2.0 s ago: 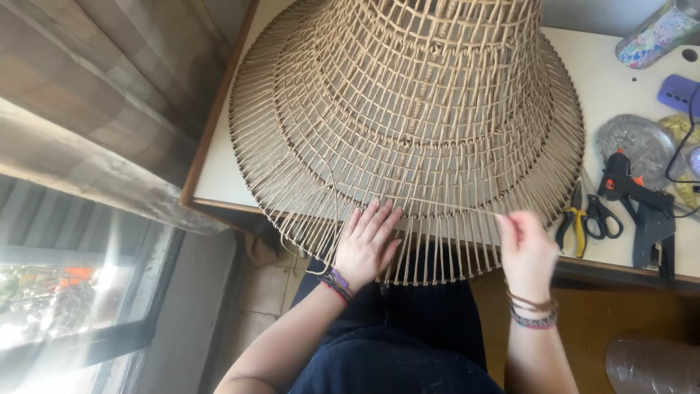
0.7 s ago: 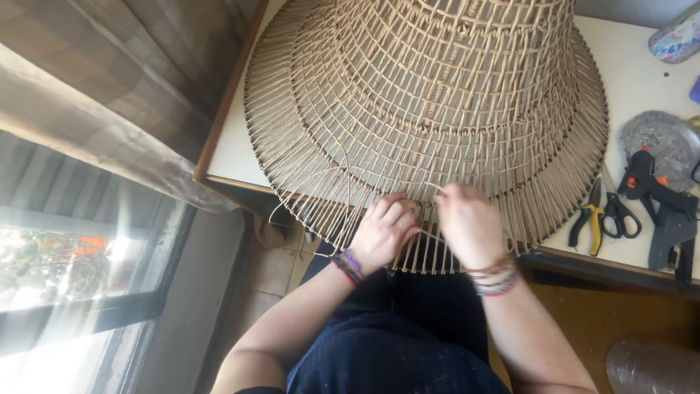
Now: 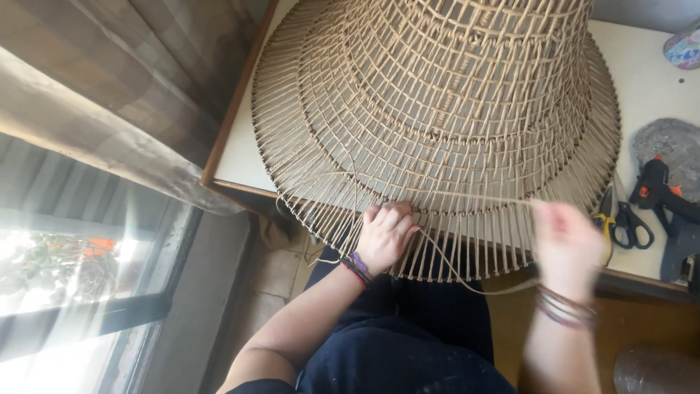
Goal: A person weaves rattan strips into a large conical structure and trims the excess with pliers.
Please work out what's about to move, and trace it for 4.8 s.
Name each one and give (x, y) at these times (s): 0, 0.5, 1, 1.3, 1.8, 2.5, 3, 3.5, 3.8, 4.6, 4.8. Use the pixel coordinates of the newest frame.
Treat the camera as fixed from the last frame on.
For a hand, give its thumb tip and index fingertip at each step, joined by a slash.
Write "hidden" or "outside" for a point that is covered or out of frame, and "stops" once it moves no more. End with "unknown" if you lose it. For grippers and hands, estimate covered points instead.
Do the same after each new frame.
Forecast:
long thin rattan strip: (481, 198) (512, 211) (534, 200) (492, 201) (501, 214) (449, 195) (475, 198) (520, 209) (429, 192) (419, 197) (508, 202)
right hand: (535, 202)/(541, 208) (598, 222)/(593, 241) (553, 219)/(560, 227) (538, 210)/(549, 215) (578, 230)/(575, 251) (452, 198)/(458, 201) (523, 207)/(526, 213) (619, 219)/(615, 233) (436, 195)/(444, 200) (422, 200)/(438, 198) (580, 203)/(583, 212)

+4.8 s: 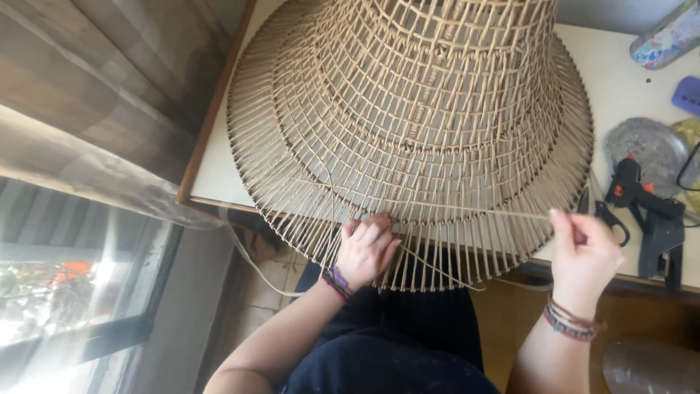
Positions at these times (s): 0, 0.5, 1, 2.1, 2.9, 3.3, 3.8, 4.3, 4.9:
long thin rattan strip: (487, 211) (473, 211) (452, 211) (446, 204) (421, 206) (411, 212) (412, 216) (411, 216) (437, 211)
left hand: (398, 241)/(390, 238) (401, 239)/(388, 242) (403, 238)/(390, 242) (403, 237)/(390, 241) (400, 235)/(388, 238) (368, 221)/(364, 232) (373, 218)/(362, 220) (378, 217)/(367, 217) (389, 229)/(371, 243)
right hand: (556, 210)/(560, 219) (516, 218)/(521, 229) (487, 219)/(498, 216) (480, 209)/(484, 211) (438, 208)/(450, 221) (433, 213)/(457, 224) (441, 209)/(464, 231) (438, 208)/(460, 229) (467, 219)/(479, 207)

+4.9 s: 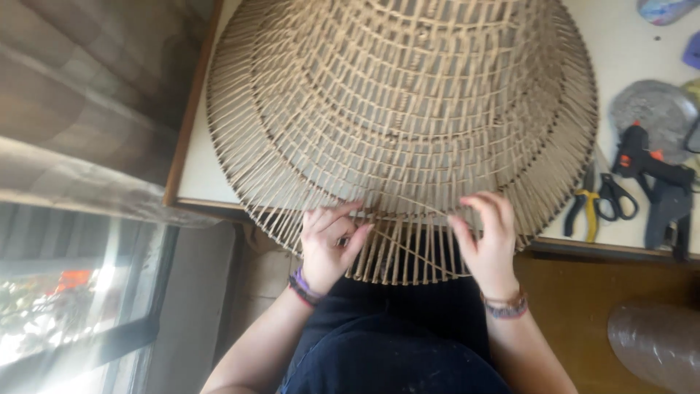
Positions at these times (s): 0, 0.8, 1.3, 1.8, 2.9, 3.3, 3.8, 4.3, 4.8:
long thin rattan strip: (421, 205) (485, 231) (409, 215) (393, 210) (351, 179) (354, 183) (400, 207) (377, 188) (378, 188)
yellow and black needle-nose pliers: (585, 197) (585, 197) (544, 221) (496, 227) (385, 228) (375, 225) (439, 248) (406, 223) (404, 223)
left hand: (371, 226)/(352, 241) (442, 225)/(447, 213) (328, 197)/(326, 198) (319, 187)/(319, 191) (332, 193)/(330, 193) (339, 191)/(339, 192) (390, 203)/(393, 197) (369, 184)/(363, 188) (371, 186)/(366, 189)
right hand: (453, 212)/(466, 199) (555, 223)/(587, 214) (501, 243)/(523, 227) (477, 243)/(500, 230) (396, 258)/(383, 260) (378, 256)/(366, 259) (444, 272)/(440, 272) (416, 252)/(397, 253) (417, 250)/(400, 251)

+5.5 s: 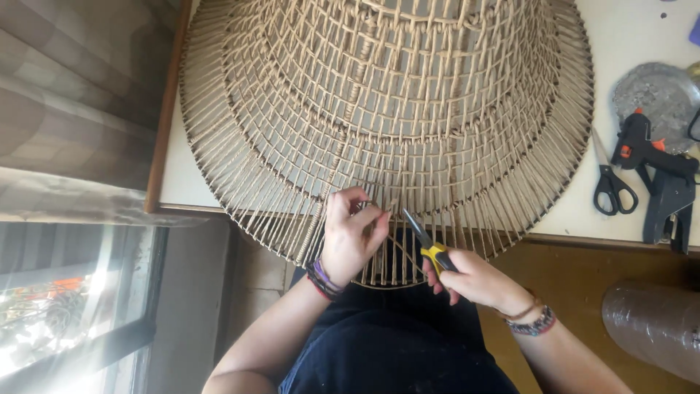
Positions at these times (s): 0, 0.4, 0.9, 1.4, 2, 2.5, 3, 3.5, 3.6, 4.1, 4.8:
large conical woven rattan lampshade: (388, 112) (388, 112) (388, 112) (388, 112) (388, 112) (388, 112) (388, 112) (388, 112) (388, 112) (382, 121) (379, 130)
long thin rattan strip: (389, 219) (391, 206) (426, 207) (413, 216) (432, 199) (433, 209) (433, 204) (477, 195) (471, 206) (440, 227) (352, 230)
yellow and black needle-nose pliers: (432, 251) (423, 242) (482, 243) (456, 244) (483, 223) (473, 240) (469, 225) (545, 224) (531, 222) (495, 241) (404, 267)
left hand: (384, 212)/(379, 221) (381, 214)/(372, 222) (394, 222)/(381, 186) (403, 214)/(399, 221) (419, 218)/(399, 191) (429, 211)/(421, 219) (431, 210)/(424, 204) (428, 216)/(423, 184) (425, 219)/(398, 179) (371, 243)/(308, 184) (344, 232)/(337, 237)
right hand: (446, 279)/(431, 279) (439, 270)/(418, 272) (488, 264)/(498, 249) (471, 268)/(452, 270) (490, 247)/(502, 234) (488, 263)/(471, 259) (483, 246)/(485, 249) (547, 241)/(551, 224) (531, 237)/(532, 215) (496, 260)/(496, 237) (412, 295)/(398, 291)

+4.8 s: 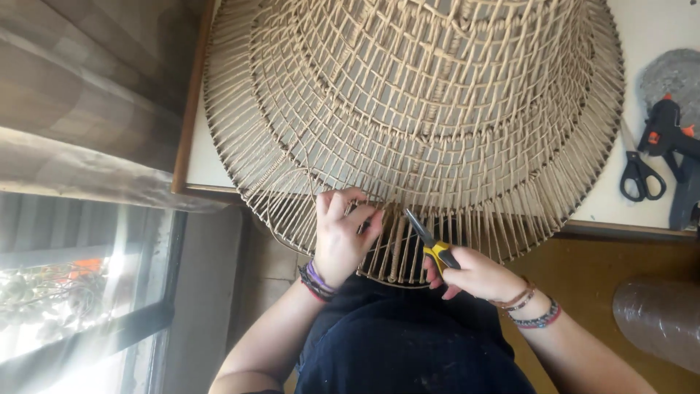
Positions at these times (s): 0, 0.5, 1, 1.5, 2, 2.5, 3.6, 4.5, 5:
long thin rattan strip: (388, 210) (392, 202) (414, 207) (413, 214) (411, 205) (411, 202) (479, 203) (426, 213) (466, 214)
yellow and black needle-nose pliers: (435, 248) (426, 239) (471, 244) (450, 246) (448, 249) (447, 239) (565, 239) (371, 225) (382, 226)
left hand: (380, 211)/(372, 217) (381, 209)/(371, 218) (378, 214)/(368, 196) (416, 213)/(403, 212) (409, 205)/(399, 207) (408, 200)/(397, 204) (418, 220)/(399, 174) (381, 232)/(373, 223) (393, 228)/(380, 219)
right hand: (444, 276)/(429, 272) (439, 263)/(413, 258) (483, 255)/(494, 248) (458, 267)/(452, 265) (461, 274)/(437, 273) (467, 264)/(441, 267) (573, 260)/(583, 254) (440, 223)/(451, 212) (504, 225)/(513, 230)

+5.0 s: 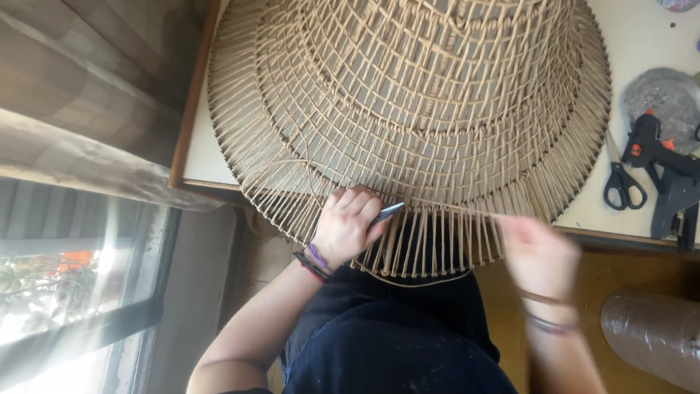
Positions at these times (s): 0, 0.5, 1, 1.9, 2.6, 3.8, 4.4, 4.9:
long thin rattan strip: (459, 209) (411, 203) (433, 207) (498, 182) (428, 243) (466, 214) (414, 208) (407, 206)
yellow and black needle-nose pliers: (378, 217) (386, 209) (388, 206) (386, 288) (398, 233) (393, 227) stops
left hand: (389, 218)/(376, 210) (396, 214)/(379, 210) (399, 206)/(384, 209) (407, 280)/(411, 291) (410, 236)/(395, 227) (401, 226)/(393, 212) stops
right hand: (496, 219)/(504, 224) (413, 203)/(416, 203) (444, 222)/(450, 210) (597, 177)/(581, 201) (413, 202)/(423, 205) (503, 222)/(518, 221) (416, 210)/(420, 209) (413, 206)/(414, 205)

